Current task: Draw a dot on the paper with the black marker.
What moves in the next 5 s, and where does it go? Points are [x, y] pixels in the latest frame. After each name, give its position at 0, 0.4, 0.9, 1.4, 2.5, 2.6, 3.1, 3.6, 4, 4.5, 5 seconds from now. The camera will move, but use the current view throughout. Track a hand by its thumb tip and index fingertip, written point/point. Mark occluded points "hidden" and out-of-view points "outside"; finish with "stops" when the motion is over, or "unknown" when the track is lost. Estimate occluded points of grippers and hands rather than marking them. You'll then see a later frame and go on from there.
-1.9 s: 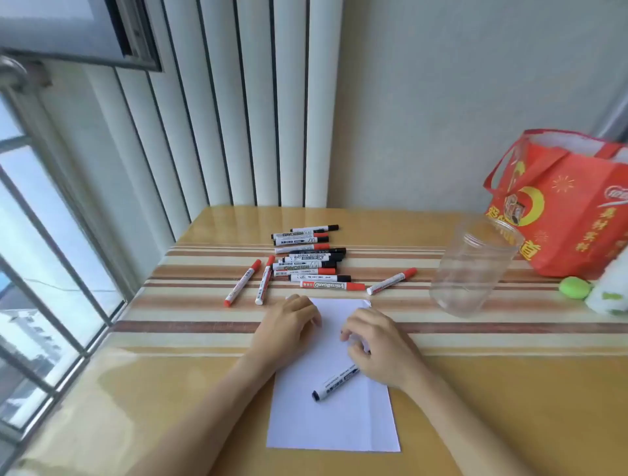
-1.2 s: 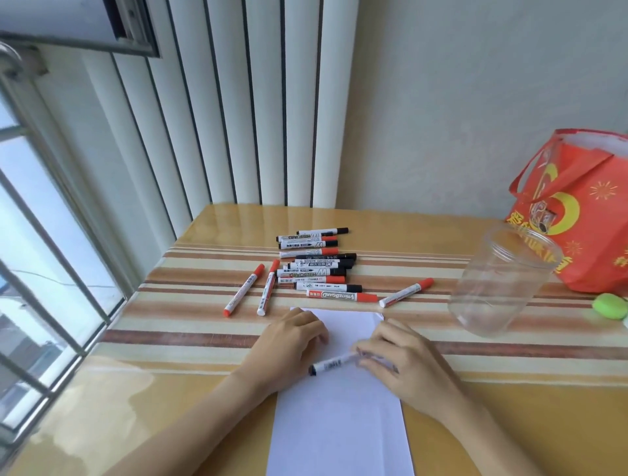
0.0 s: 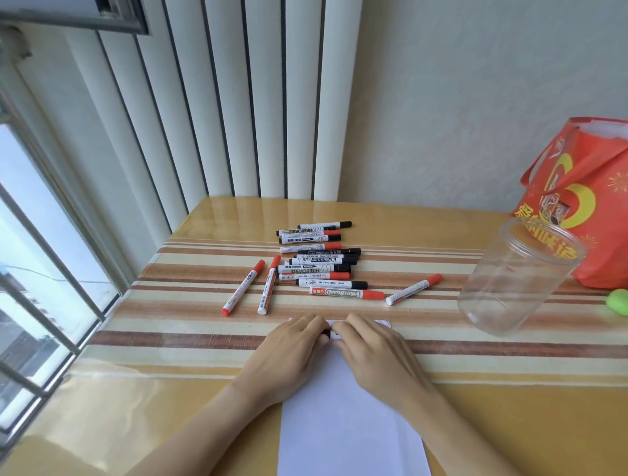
white marker with black ends: [345, 336] [345, 340] [361, 328] [366, 307] [370, 315] [361, 314] [362, 307] stops
black marker cap: hidden [325, 337] [312, 320] [300, 304] stops
left hand: [324, 332]/[322, 339] [318, 335]/[319, 343] [304, 314]/[314, 306] [307, 337]/[307, 338] [338, 391]/[337, 339] [338, 392]/[337, 340] [333, 394]/[336, 341] stops
right hand: [338, 336]/[338, 334] [331, 342]/[339, 344] [362, 333]/[361, 335] [367, 319]/[351, 310] [347, 286]/[333, 306] [347, 294]/[332, 304] [333, 307]/[341, 311] stops

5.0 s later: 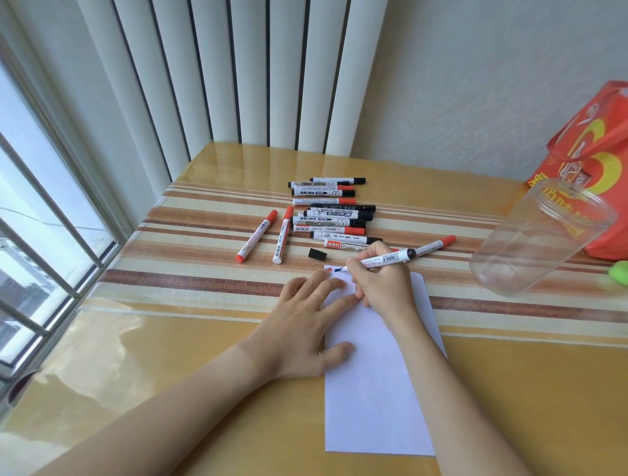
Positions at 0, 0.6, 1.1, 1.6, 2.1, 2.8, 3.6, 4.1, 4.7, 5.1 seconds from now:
white marker with black ends: [378, 260] [377, 261] [390, 261] [383, 262] [372, 264] [376, 272] [348, 258] [367, 232] [532, 184] [560, 209]
black marker cap: [317, 254] [317, 254] [320, 259] [324, 263] [327, 261] [336, 273] [317, 250] [363, 211] [562, 147] [583, 170]
clear plastic jar: [540, 238] [540, 238] [540, 238] [540, 238] [540, 238] [540, 238] [540, 238] [540, 238] [540, 238] [527, 243]
left hand: [349, 342]/[356, 291] [349, 342]/[355, 292] [313, 275]/[328, 263] [315, 270]/[321, 257] [325, 266]/[331, 257] [328, 271]/[333, 271] [314, 255]/[316, 244] [353, 312]/[358, 305] [347, 318]/[361, 306] [346, 318]/[361, 306]
right hand: [353, 262]/[359, 266] [351, 262]/[358, 266] [361, 257]/[370, 265] [352, 256]/[363, 265] [364, 245]/[349, 258] [370, 265]/[356, 273] [352, 258]/[353, 255] [373, 247]/[370, 239] [541, 190]/[600, 132] [587, 202]/[613, 161]

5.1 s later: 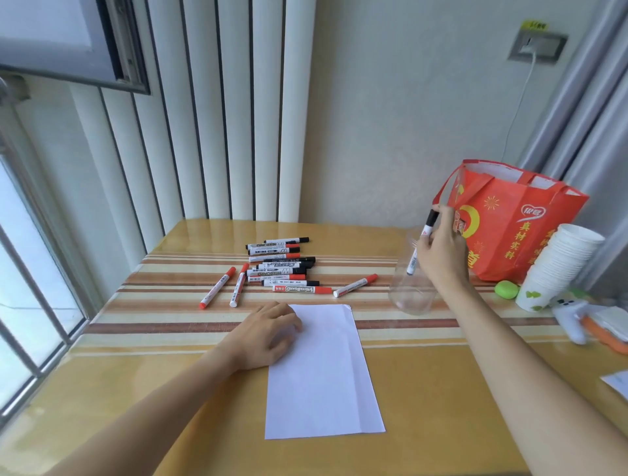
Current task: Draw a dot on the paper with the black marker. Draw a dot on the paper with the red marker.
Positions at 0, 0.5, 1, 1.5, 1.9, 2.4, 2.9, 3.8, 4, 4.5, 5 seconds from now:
white marker with black ends: [421, 243] [385, 248] [373, 286] stops
black marker cap: [432, 218] [395, 223] [390, 243] [385, 262] stops
red and white marker: [302, 289] [302, 289] [302, 289] [302, 289] [297, 282] [299, 290] [294, 307] [309, 293] [307, 277] [315, 293] [316, 296]
red marker cap: [323, 291] [323, 291] [323, 291] [307, 295] [294, 298] [276, 302] [277, 304] [261, 298] [265, 303] hidden hidden
clear plastic jar: [420, 272] [382, 277] [373, 274] [380, 271] stops
left hand: [286, 340]/[299, 331] [286, 340]/[299, 330] [285, 340]/[297, 330] [288, 338]/[298, 329] [283, 319]/[287, 319] [274, 302]/[273, 305] [264, 311]/[269, 312] [261, 299]/[258, 307] [268, 302]/[259, 311] [269, 307]/[266, 305] [275, 312]/[276, 301]
right hand: [431, 237]/[436, 211] [388, 246]/[395, 219] [369, 256]/[375, 238] [314, 298]/[309, 291] [306, 289]/[305, 284] [297, 288]/[312, 273] [281, 304]/[284, 307] [308, 284]/[299, 272] [302, 282]/[297, 275] [293, 288]/[296, 292] [297, 295]/[304, 298]

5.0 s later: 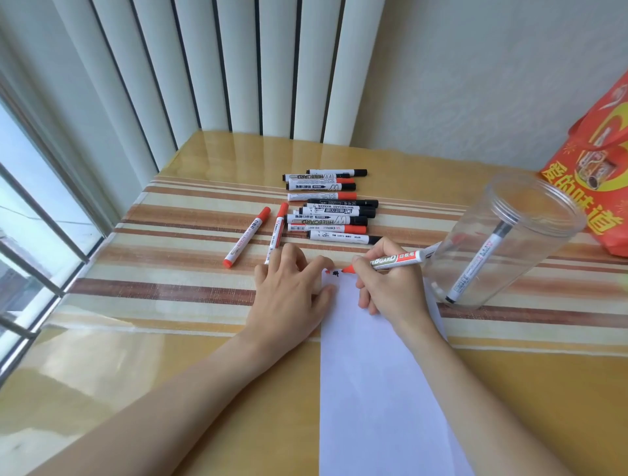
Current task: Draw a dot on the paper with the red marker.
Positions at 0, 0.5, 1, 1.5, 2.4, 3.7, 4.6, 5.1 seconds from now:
red and white marker: [384, 262] [382, 262] [383, 263] [384, 262] [388, 268] [366, 272] [497, 168] [498, 205]
red marker cap: hidden hidden hidden hidden [314, 273] [326, 272] [434, 185] [460, 232]
left hand: [328, 283]/[328, 265] [328, 282]/[329, 266] [327, 283]/[328, 266] [327, 283]/[329, 266] [310, 279]/[318, 269] [318, 274]/[324, 277] [338, 296]/[336, 282] [337, 296]/[336, 280]
right hand: [359, 261]/[370, 268] [356, 262]/[367, 268] [360, 264]/[368, 268] [359, 261]/[369, 267] [360, 264]/[370, 272] [361, 261]/[367, 275] [506, 148]/[518, 162] [517, 184]/[523, 201]

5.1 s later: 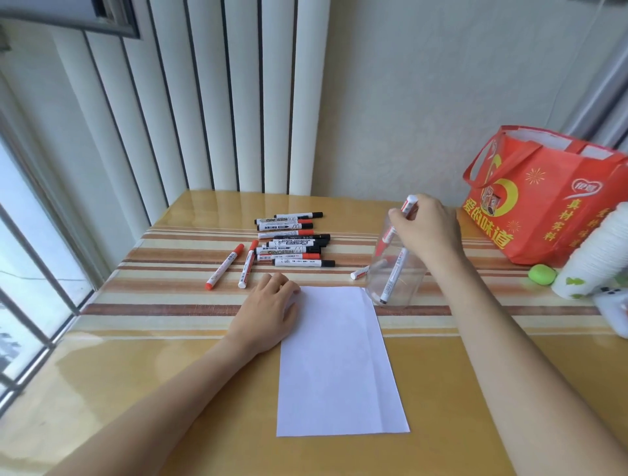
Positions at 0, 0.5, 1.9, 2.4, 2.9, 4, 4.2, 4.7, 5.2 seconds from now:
red and white marker: [395, 226] [387, 261] stops
red marker cap: [381, 248] [372, 277] stops
red and white marker: [248, 264] [250, 258] [307, 288] [310, 299] [318, 297] [334, 278] stops
red marker cap: [254, 245] [254, 245] hidden [292, 283] [286, 277] [258, 250] stops
left hand: [293, 302]/[294, 293] [269, 291]/[271, 277] [284, 283]/[286, 282] [290, 281]/[280, 296] [288, 277]/[282, 287] [286, 293]/[264, 257] [285, 295]/[270, 257] [288, 297]/[273, 263] [288, 298]/[272, 264]
right hand: [399, 210]/[405, 221] [400, 205]/[402, 208] [308, 287]/[306, 281] [291, 290]/[300, 295] [295, 288]/[304, 290] [316, 272]/[310, 275] [314, 275]/[313, 277] [317, 279]/[320, 280] [316, 281]/[318, 280]

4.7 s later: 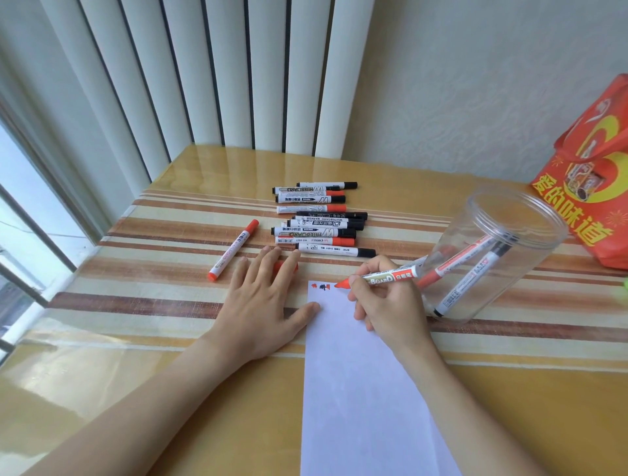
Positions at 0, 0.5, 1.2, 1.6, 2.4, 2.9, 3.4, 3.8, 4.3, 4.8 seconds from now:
red and white marker: [379, 278] [375, 278] [374, 280] [374, 279] [379, 280] [372, 288] [351, 297] [354, 302] stops
red marker cap: [278, 266] [278, 266] [278, 266] [278, 266] [290, 276] [307, 303] [311, 324] [319, 339] [319, 350] [338, 361]
left hand: [315, 301]/[296, 249] [315, 301]/[294, 250] [315, 300]/[294, 251] [315, 301]/[294, 251] [290, 281]/[294, 264] [312, 292]/[316, 282] [324, 300]/[317, 289] [327, 311]/[322, 297] [318, 314]/[325, 300] [332, 321]/[331, 311]
right hand: [354, 278]/[359, 282] [352, 281]/[356, 282] [351, 283]/[355, 284] [352, 281]/[356, 282] [356, 282]/[359, 285] [343, 286]/[346, 286] [333, 293]/[328, 289] [348, 284]/[356, 303] [352, 287]/[352, 307] [349, 293]/[352, 309]

